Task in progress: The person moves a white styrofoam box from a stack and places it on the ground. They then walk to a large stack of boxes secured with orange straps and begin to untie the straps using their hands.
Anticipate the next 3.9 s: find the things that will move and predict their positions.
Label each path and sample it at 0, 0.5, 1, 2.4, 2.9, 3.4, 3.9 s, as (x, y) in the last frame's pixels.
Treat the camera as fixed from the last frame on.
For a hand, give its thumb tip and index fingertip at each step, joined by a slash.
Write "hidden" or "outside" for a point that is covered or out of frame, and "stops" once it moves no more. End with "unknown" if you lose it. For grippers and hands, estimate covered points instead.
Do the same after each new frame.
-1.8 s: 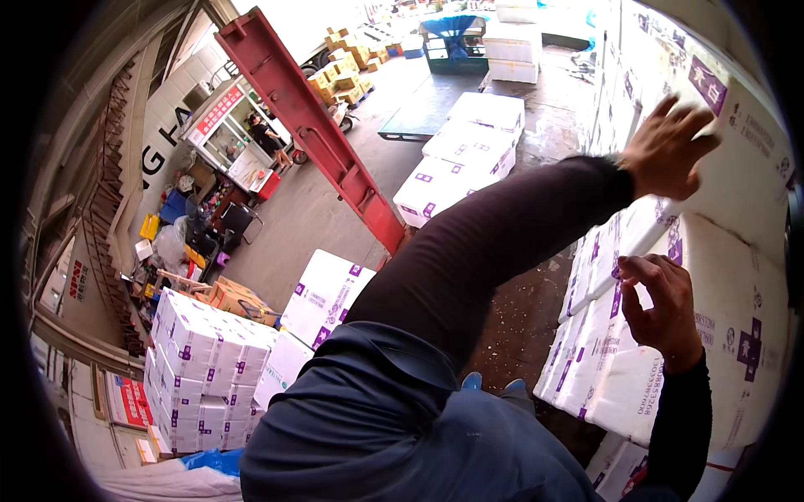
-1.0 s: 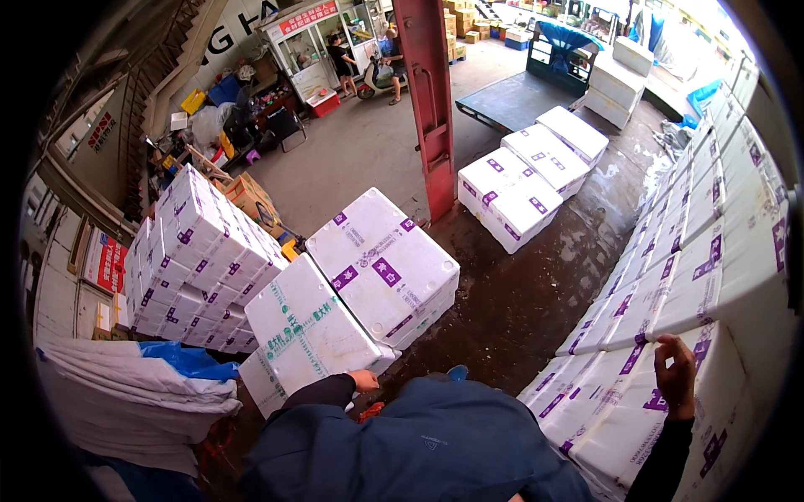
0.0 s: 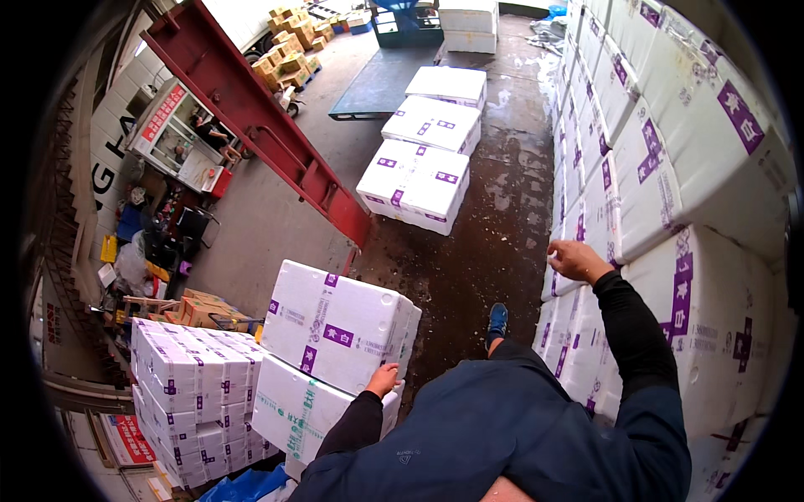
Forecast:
left hand: (391, 372)/(395, 367) (399, 320)/(400, 311) (419, 241)/(420, 242) (461, 111)/(460, 116) (476, 42)/(475, 45) (470, 37)/(469, 41) (483, 37)/(485, 37)
right hand: (552, 262)/(553, 255) (546, 288)/(548, 293) (568, 238)/(568, 242) (560, 101)/(560, 105) (557, 95)/(557, 99) (545, 42)/(545, 45) (546, 35)/(547, 38)

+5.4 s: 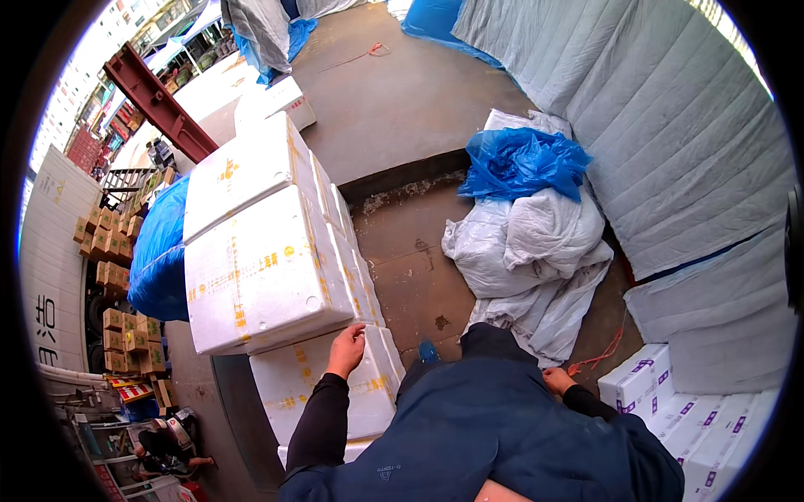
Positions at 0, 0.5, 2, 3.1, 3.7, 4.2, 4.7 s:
left hand: (364, 334)/(365, 326) (355, 225)/(356, 222) outside outside outside stops
right hand: (541, 375)/(542, 378) (490, 244)/(493, 246) (506, 126)/(504, 130) outside outside outside outside

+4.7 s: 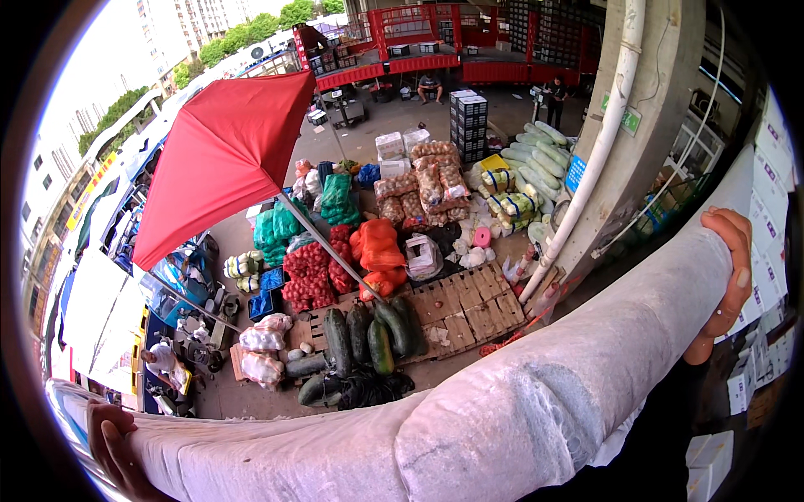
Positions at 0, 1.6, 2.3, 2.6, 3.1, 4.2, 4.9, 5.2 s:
left hand: (107, 417)/(129, 419) (112, 422)/(131, 425) (111, 425)/(129, 427) (118, 429)/(135, 431) (123, 430)/(139, 436) (124, 430)/(119, 415) (129, 429)/(122, 416) (112, 430)/(129, 443)
right hand: (735, 262)/(728, 217) (675, 257)/(703, 177) (643, 240)/(652, 158) (617, 236)/(614, 158) (620, 245)/(606, 184) (745, 296)/(722, 238) (743, 293)/(721, 238) (734, 291)/(728, 298)

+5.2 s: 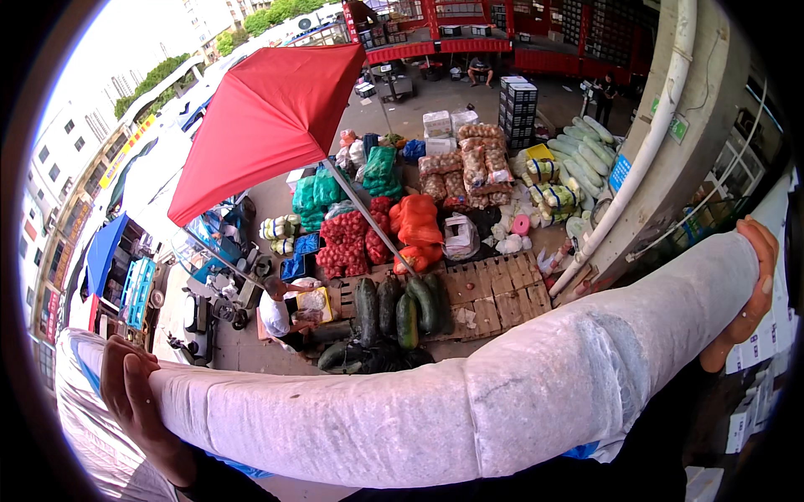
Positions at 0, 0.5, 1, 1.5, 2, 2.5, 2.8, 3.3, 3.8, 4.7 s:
left hand: (132, 358)/(149, 375) (138, 358)/(158, 372) (139, 357)/(158, 370) (141, 354)/(157, 365) (137, 351)/(152, 367) (152, 336)/(134, 307) (154, 318)/(154, 305) (152, 308)/(145, 282) (142, 323)/(149, 319) (132, 299)/(124, 280)
right hand: (753, 283)/(747, 291) (679, 209)/(675, 206) (698, 220)/(690, 203) (689, 217)/(674, 189) (716, 244)/(695, 200) (758, 265)/(740, 226) (756, 261)/(738, 227) (701, 338)/(705, 326) (539, 482)/(540, 482) (533, 454)/(534, 457)

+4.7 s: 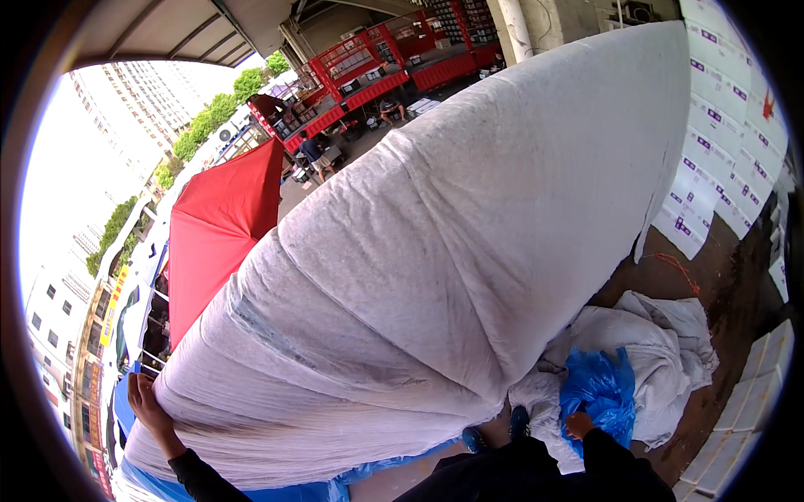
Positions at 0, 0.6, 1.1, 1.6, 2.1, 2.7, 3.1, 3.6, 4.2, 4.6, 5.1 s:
right hand: (563, 426)/(566, 428) (601, 459)/(600, 460) outside outside outside outside outside unknown

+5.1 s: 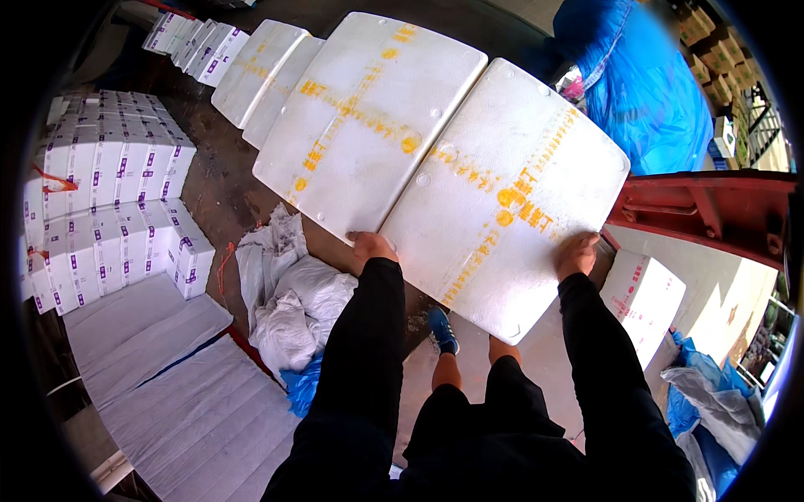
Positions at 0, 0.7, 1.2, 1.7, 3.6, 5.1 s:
left hand: (350, 236)/(366, 241) (342, 241)/(358, 256) (344, 238)/(354, 254) (340, 242)/(355, 259) (348, 236)/(353, 253) (348, 261)/(345, 253)
right hand: (583, 235)/(586, 239) (592, 237)/(586, 244) (587, 251)/(592, 254) (588, 239)/(583, 246) (565, 259)/(578, 254) (570, 241)/(576, 246)

